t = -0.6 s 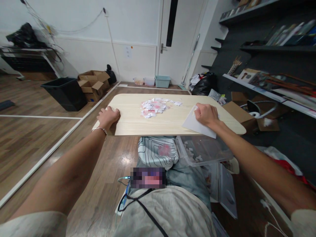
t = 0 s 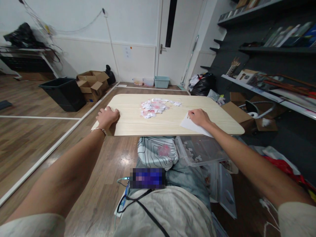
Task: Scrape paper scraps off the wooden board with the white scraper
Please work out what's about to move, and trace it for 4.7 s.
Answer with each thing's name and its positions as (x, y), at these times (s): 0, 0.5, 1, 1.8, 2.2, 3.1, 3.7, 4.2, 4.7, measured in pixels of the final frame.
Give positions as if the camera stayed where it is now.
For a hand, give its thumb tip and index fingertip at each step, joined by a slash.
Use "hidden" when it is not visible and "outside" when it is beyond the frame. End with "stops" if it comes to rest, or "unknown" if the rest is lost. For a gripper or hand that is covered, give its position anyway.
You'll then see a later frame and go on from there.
white plastic scraper: (196, 125) (196, 123) (195, 122) (197, 125) (194, 122) (212, 103) (201, 103) (198, 110) (189, 119)
right hand: (189, 112)/(188, 116) (191, 110)/(192, 113) (189, 109)/(187, 112) (190, 111)/(192, 115) (188, 107)/(191, 110) (207, 93)/(209, 96) (196, 92)/(199, 94) (192, 99)/(195, 101) (182, 108)/(185, 110)

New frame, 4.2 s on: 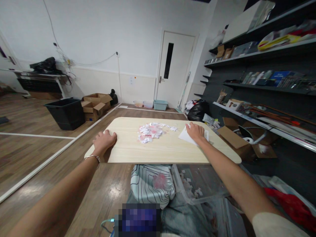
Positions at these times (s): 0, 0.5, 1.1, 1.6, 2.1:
white plastic scraper: (193, 136) (184, 144) (174, 152) (177, 156) (182, 149)
left hand: (113, 133)/(107, 133) (113, 133)/(107, 133) (113, 133)/(106, 133) (109, 133)/(110, 134) (119, 209)/(120, 207)
right hand: (186, 124)/(189, 126) (177, 133)/(180, 135) (166, 140)/(169, 143) (167, 141)/(170, 144) (173, 138)/(176, 143)

